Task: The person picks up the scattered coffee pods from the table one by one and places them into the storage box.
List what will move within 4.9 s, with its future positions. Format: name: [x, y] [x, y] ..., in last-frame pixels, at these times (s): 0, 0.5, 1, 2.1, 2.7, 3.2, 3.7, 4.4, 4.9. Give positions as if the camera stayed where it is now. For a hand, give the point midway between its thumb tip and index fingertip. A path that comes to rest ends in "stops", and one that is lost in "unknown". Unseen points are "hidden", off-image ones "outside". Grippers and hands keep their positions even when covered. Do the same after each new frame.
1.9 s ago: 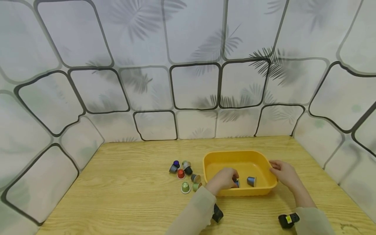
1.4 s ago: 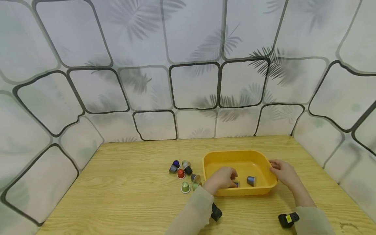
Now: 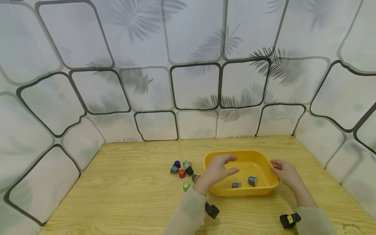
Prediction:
left hand: [239, 164] [236, 163] [228, 164] [196, 170] [192, 174] [191, 177] [190, 181] [190, 183] [190, 184]

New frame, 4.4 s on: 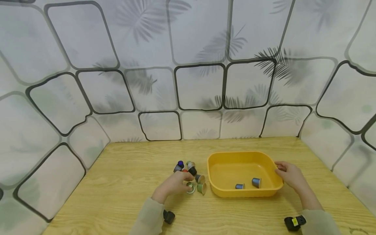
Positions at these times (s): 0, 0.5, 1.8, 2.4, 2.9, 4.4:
green coffee pod: [190, 187] [191, 188] [191, 188] [192, 181] [193, 172] [198, 163]
left hand: [194, 184] [193, 184] [191, 187] [192, 179] [193, 171] [198, 163]

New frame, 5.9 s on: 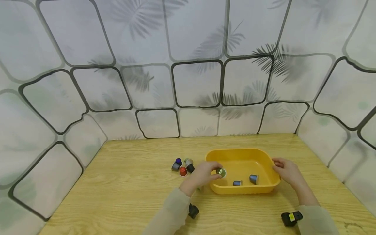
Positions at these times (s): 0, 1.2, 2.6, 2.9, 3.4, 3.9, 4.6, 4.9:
green coffee pod: [221, 172] [223, 182] stops
left hand: [222, 173] [223, 183] [223, 182] [224, 182] [227, 182] [231, 171] [219, 166] [212, 166]

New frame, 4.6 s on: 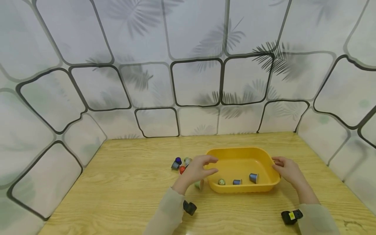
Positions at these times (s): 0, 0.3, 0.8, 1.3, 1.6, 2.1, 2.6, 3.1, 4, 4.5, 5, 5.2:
left hand: [218, 165] [212, 166] [203, 170] [203, 173] [203, 177] [203, 179] [203, 181] [203, 184] [201, 190] stops

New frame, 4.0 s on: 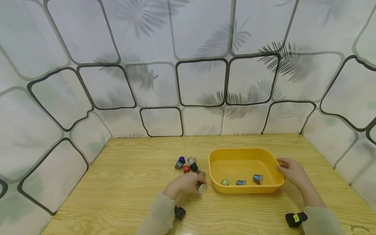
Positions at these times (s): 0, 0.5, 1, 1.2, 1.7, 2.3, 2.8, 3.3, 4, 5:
green coffee pod: [201, 187] [201, 188] [200, 188] [200, 188] [201, 189] [200, 178] [197, 169] [199, 168] [209, 165] [219, 161]
left hand: [204, 190] [203, 190] [202, 190] [202, 190] [203, 190] [201, 179] [201, 170] [202, 169] [212, 166] [219, 163]

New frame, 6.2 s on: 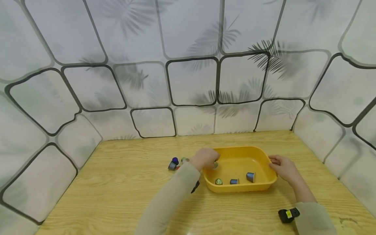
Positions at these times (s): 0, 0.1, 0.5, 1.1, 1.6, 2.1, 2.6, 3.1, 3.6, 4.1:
left hand: [215, 164] [214, 164] [214, 166] [214, 166] [214, 166] [219, 163] [223, 160] [221, 156] [218, 156] [215, 156]

